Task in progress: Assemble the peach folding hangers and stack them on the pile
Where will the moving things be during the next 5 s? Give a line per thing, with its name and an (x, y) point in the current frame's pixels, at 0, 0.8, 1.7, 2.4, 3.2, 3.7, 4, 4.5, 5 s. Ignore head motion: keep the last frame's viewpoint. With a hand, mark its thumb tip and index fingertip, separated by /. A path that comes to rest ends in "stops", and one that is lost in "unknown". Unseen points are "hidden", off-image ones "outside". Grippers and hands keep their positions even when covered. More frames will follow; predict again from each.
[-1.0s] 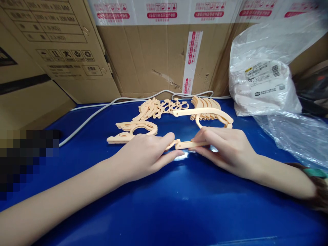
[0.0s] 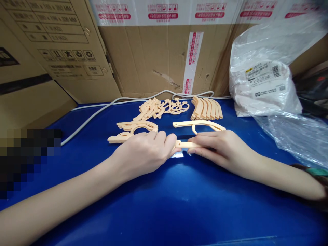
peach folding hanger body with hook: (203, 130) (201, 130) (201, 130) (201, 129) (195, 129) (200, 133) (197, 134) (199, 139) (202, 139)
peach hanger extension piece: (173, 146) (174, 147) (174, 148) (174, 150) (173, 156) (170, 150) (169, 148) (169, 145) (169, 141)
left hand: (178, 147)/(161, 148) (175, 147)/(161, 151) (174, 149)/(160, 153) (175, 148)/(161, 154) (175, 156)/(163, 158) (171, 149)/(160, 152) (169, 147)/(159, 152) (168, 168)/(165, 170) (173, 168)/(175, 169)
right hand: (191, 150)/(188, 151) (191, 151)/(185, 151) (191, 152)/(185, 150) (190, 152)/(184, 149) (191, 152)/(185, 149) (200, 128)/(199, 134) (199, 125)/(196, 132) (195, 131)/(193, 136) (196, 130)/(190, 129)

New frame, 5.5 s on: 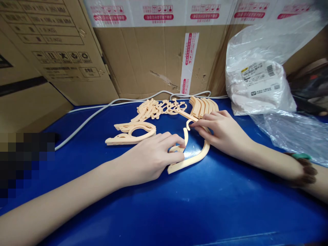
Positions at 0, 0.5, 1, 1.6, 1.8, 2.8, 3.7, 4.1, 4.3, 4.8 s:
peach folding hanger body with hook: (201, 137) (200, 137) (198, 139) (198, 139) (197, 142) (187, 151) (177, 149) (175, 148) (175, 146) (175, 144)
peach hanger extension piece: (179, 148) (180, 146) (188, 148) (192, 149) (193, 153) (179, 140) (181, 138) (178, 134) (179, 131) (179, 130)
left hand: (168, 152)/(177, 163) (181, 166)/(179, 159) (179, 163)/(187, 157) (177, 159)/(189, 155) (177, 159)/(189, 157) (174, 149)/(173, 148) (171, 149)/(175, 148) (172, 146)/(174, 144) (176, 148)/(176, 138) (180, 155)/(176, 135)
right hand: (196, 128)/(191, 128) (196, 130)/(191, 130) (193, 133)/(190, 134) (194, 135)/(191, 135) (193, 138)/(194, 139) (188, 152)/(195, 155) (188, 148)/(191, 145) (188, 161)/(192, 160) (188, 164)/(188, 163) (185, 161)/(185, 158)

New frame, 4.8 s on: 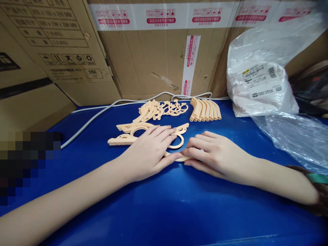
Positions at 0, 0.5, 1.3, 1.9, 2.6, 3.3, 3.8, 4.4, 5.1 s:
peach hanger extension piece: hidden hidden hidden hidden (142, 109) (187, 120) (200, 128) (220, 125) (217, 135)
left hand: (181, 155)/(178, 136) (186, 164)/(188, 146) (184, 166)/(190, 154) (183, 167)/(188, 156) (184, 167)/(188, 156) (186, 165)/(191, 157) (193, 165)/(189, 162) (190, 165)/(186, 164) (189, 155)/(184, 156)
right hand: (186, 162)/(186, 159) (183, 126)/(188, 133) (143, 104)/(147, 99) (143, 106)/(142, 106) (145, 105)/(142, 105) (192, 128)/(184, 96) (201, 141)/(192, 135) (214, 132)/(218, 137) unknown

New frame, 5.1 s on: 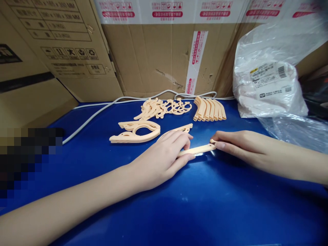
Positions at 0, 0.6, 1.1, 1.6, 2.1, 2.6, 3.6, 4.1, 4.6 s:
peach folding hanger body with hook: (184, 142) (186, 142) (188, 144) (188, 143) (190, 143) (190, 144) (190, 144) stops
peach hanger extension piece: (184, 131) (188, 129) (192, 136) (192, 135) (193, 136) (193, 137) (193, 138) stops
peach hanger extension piece: (225, 136) (222, 145) (222, 143) (222, 144) (219, 144) (220, 146) (223, 148) (226, 151) (227, 152)
left hand: (195, 156)/(188, 157) (196, 158)/(191, 156) (195, 157)/(194, 154) (195, 155)/(193, 156) (195, 156)/(195, 154) (195, 156)/(191, 159) (194, 156)/(192, 157) (195, 159)/(190, 161) (194, 159)/(189, 161)

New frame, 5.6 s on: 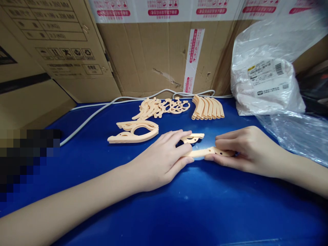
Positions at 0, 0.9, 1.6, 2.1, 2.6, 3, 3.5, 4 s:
peach folding hanger body with hook: (189, 147) (187, 151) (186, 149) (185, 145) (182, 144) stops
peach hanger extension piece: (192, 140) (189, 135) (190, 133) (191, 132) (183, 124) stops
peach hanger extension piece: (224, 152) (232, 167) (223, 155) (217, 149) (224, 158) (224, 151) (207, 158) (211, 163)
left hand: (191, 159)/(190, 158) (205, 186)/(195, 142) (201, 176)/(187, 158) (195, 161)/(187, 149) (195, 166)/(187, 146) (196, 167)/(188, 145) (198, 168)/(190, 139) (197, 167)/(190, 139)
right hand: (210, 157)/(230, 162) (217, 197)/(241, 179) (212, 192)/(215, 174) (209, 164)/(212, 161) (212, 172)/(215, 169) (211, 145)/(217, 142) (207, 175)/(206, 169) (207, 177)/(200, 169)

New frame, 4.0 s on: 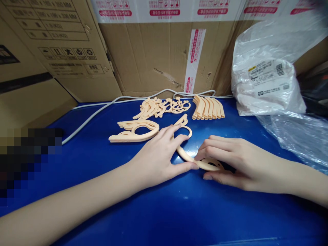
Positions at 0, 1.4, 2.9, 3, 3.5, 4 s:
peach folding hanger body with hook: (183, 143) (188, 144) (201, 150) (201, 152) (198, 154) (157, 126)
peach hanger extension piece: (182, 123) (194, 132) (188, 138) (186, 142) (185, 145) (143, 121)
peach hanger extension piece: (211, 162) (207, 143) (186, 148) (184, 154) (183, 158) (141, 131)
left hand: (197, 166)/(191, 139) (190, 157)/(192, 134) (191, 160)/(190, 131) (195, 167)/(190, 130) (198, 173)/(191, 141) (155, 140)/(153, 117)
right hand: (207, 176)/(200, 168) (206, 154)/(199, 144) (203, 174)/(189, 138) (205, 173)/(188, 139) (205, 174)/(191, 138) (211, 150)/(202, 136)

